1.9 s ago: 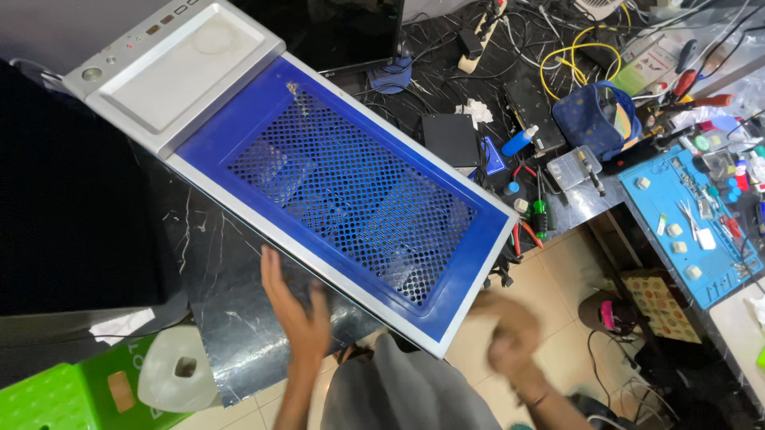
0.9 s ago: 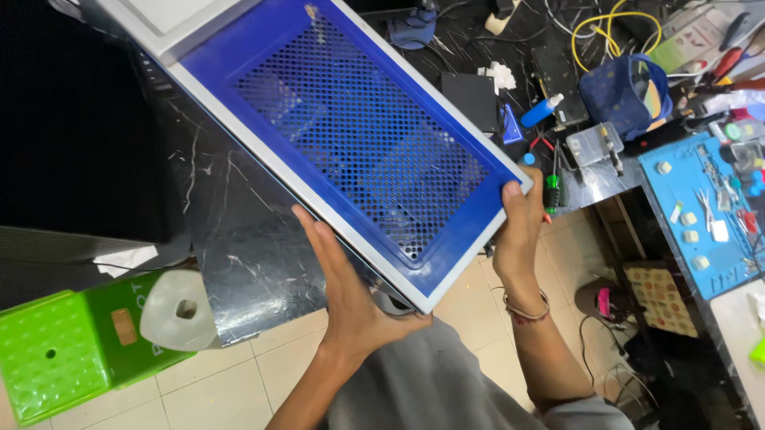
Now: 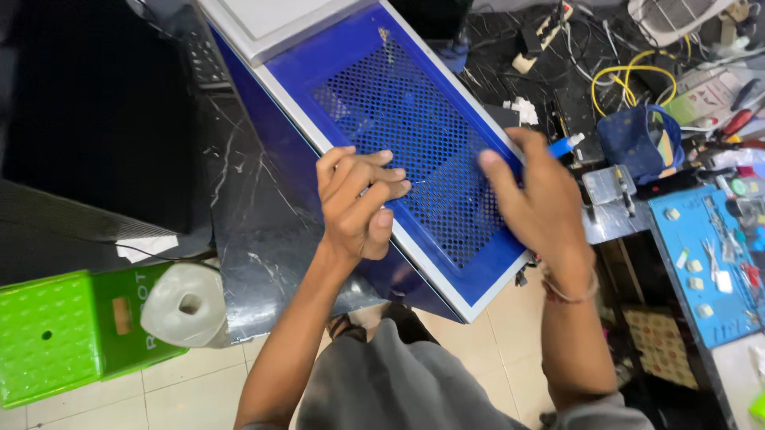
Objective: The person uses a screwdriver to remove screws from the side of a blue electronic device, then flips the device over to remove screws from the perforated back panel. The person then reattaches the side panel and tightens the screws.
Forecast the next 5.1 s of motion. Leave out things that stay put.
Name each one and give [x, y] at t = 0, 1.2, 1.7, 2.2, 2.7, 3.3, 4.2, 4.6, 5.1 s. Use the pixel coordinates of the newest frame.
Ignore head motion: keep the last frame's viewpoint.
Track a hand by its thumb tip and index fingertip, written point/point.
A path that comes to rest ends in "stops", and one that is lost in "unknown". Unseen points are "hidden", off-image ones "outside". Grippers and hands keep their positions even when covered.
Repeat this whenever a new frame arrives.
blue and silver computer case: [377, 143] [381, 161] [406, 174] stops
screwdriver with green and black handle: [566, 221] [566, 221] [566, 221] [566, 221] [566, 221] [568, 224] [568, 233] [588, 222] [632, 245]
left hand: [387, 218]/[405, 197] [441, 322]/[398, 287] [377, 342]/[362, 356] [369, 343]/[362, 349] [496, 292]/[494, 302] [552, 254]/[550, 253] [565, 244]/[570, 238] [560, 244]/[549, 231] [575, 227]/[564, 210]
right hand: [480, 160]/[506, 136] [476, 178]/[509, 140] [545, 242]/[551, 235] [535, 250]/[536, 245] [562, 247]/[556, 260] [565, 247]/[573, 247] [588, 246]/[566, 249] [602, 219]/[591, 240] [641, 268]/[633, 259]

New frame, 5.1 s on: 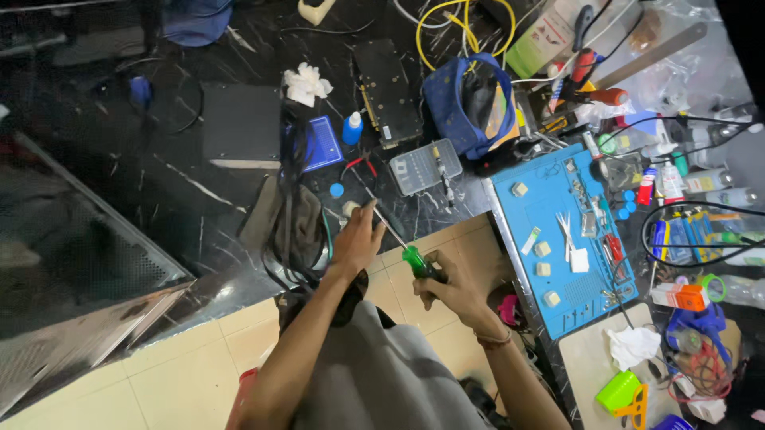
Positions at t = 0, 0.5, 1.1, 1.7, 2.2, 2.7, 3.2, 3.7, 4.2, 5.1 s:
screwdriver with green and black handle: [410, 253] [238, 392] outside outside outside outside outside outside outside outside
left hand: [381, 224]/[374, 202] [142, 370]/[152, 354] outside outside outside outside outside outside outside outside
right hand: [413, 284]/[418, 268] [245, 419]/[265, 384] outside outside outside outside outside outside outside outside

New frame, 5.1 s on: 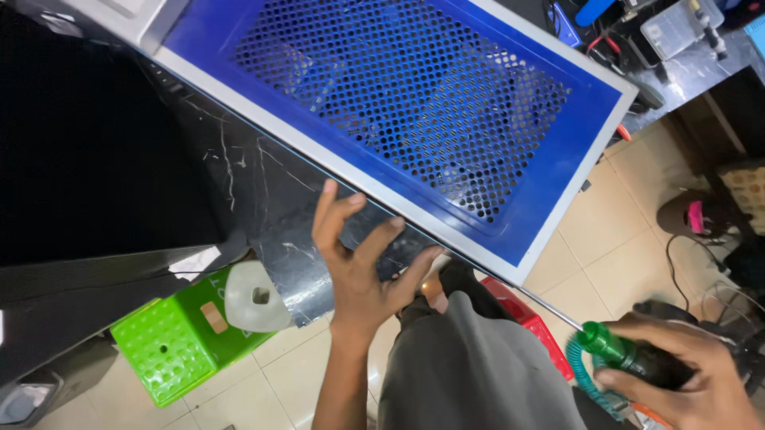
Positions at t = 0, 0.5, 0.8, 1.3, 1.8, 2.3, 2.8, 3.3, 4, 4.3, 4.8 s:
screwdriver with green and black handle: [591, 336] [579, 340] [580, 337] [582, 341] [586, 347] [575, 347] [556, 372] [576, 329] [587, 331] [572, 334] [587, 335]
left hand: [438, 245]/[400, 225] [477, 276]/[486, 281] [484, 290]/[493, 289] [468, 285]/[486, 272] [479, 289]/[488, 275] [466, 287]/[478, 274] [471, 286]/[480, 279] [463, 285]/[467, 268] [464, 279]/[471, 264] [466, 278]/[474, 264] [460, 281]/[465, 262]
right hand: [595, 374]/[595, 333] [593, 378]/[590, 340] [576, 360]/[599, 336] [604, 374]/[605, 335] [627, 389]/[599, 341] [618, 376]/[591, 332] [604, 421]/[547, 358] [615, 374]/[575, 319] [597, 355]/[616, 328] [609, 368]/[596, 341] [621, 373]/[622, 335]

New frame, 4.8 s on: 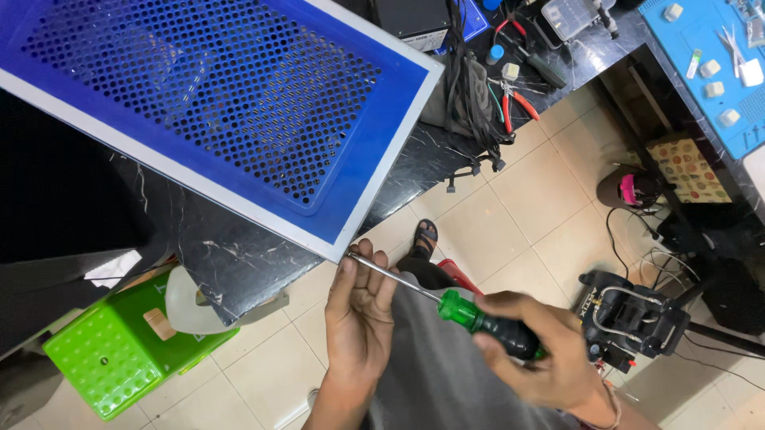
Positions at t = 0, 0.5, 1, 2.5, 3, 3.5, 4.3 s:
screwdriver with green and black handle: [449, 306] [448, 307] [446, 310] [448, 315] [446, 314] [458, 314] [446, 330]
left hand: [349, 264]/[359, 246] [349, 262]/[357, 252] [348, 263]/[360, 249] [350, 258]/[367, 247] [347, 263]/[375, 235] [356, 261]/[390, 233] [363, 260]/[386, 265]
right hand: [476, 338]/[479, 303] [484, 339]/[475, 300] [460, 356]/[479, 298] [464, 346]/[458, 351] [470, 334]/[465, 332] [480, 329]/[481, 326] [470, 358]/[461, 340]

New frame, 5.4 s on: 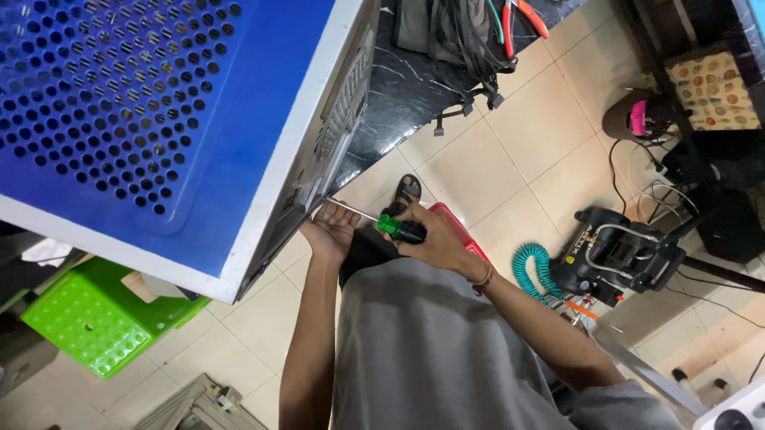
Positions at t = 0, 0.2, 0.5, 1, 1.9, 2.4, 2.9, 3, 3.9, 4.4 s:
left hand: [313, 203]/[325, 220] [310, 200]/[324, 218] [312, 196]/[325, 215] [313, 196]/[329, 208] [321, 203]/[334, 214] [319, 197]/[331, 206] [325, 203]/[326, 218] [324, 204]/[325, 218] [327, 204]/[327, 208] [330, 203]/[330, 203]
right hand: [389, 248]/[389, 223] [392, 249]/[390, 223] [393, 248]/[390, 223] [398, 243]/[393, 222] [387, 240]/[390, 221] [395, 224]/[391, 227] [396, 240]/[392, 232] [392, 237]/[397, 244] [385, 249]/[386, 221] [386, 246]/[390, 224]

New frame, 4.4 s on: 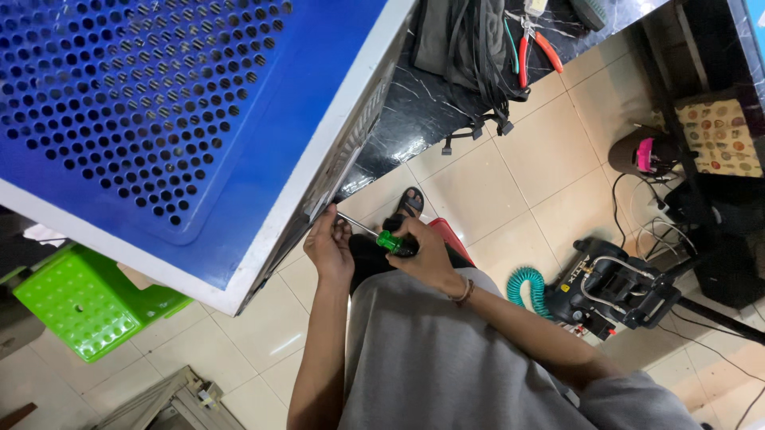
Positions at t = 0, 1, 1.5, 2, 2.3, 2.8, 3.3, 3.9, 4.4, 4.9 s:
screwdriver with green and black handle: [385, 240] [380, 242] [388, 231] [387, 224] [388, 238] [386, 237] [387, 238] [379, 252] [382, 241] [386, 236]
left hand: [336, 208]/[336, 208] [358, 209]/[370, 215] [355, 206]/[366, 204] [333, 212]/[335, 206] [329, 215]/[334, 210] [327, 214]/[332, 216] [329, 211]/[329, 219] [332, 211]/[334, 210] [333, 207]/[334, 212] [335, 206]/[338, 207]
right hand: [387, 256]/[393, 234] [381, 261]/[387, 240] [402, 235]/[396, 243] [398, 253]/[404, 226] [400, 262]/[402, 236] [398, 261]/[401, 236] [401, 237]/[389, 247] [395, 247]/[386, 238] [401, 233]/[387, 247] [392, 251]/[396, 242]

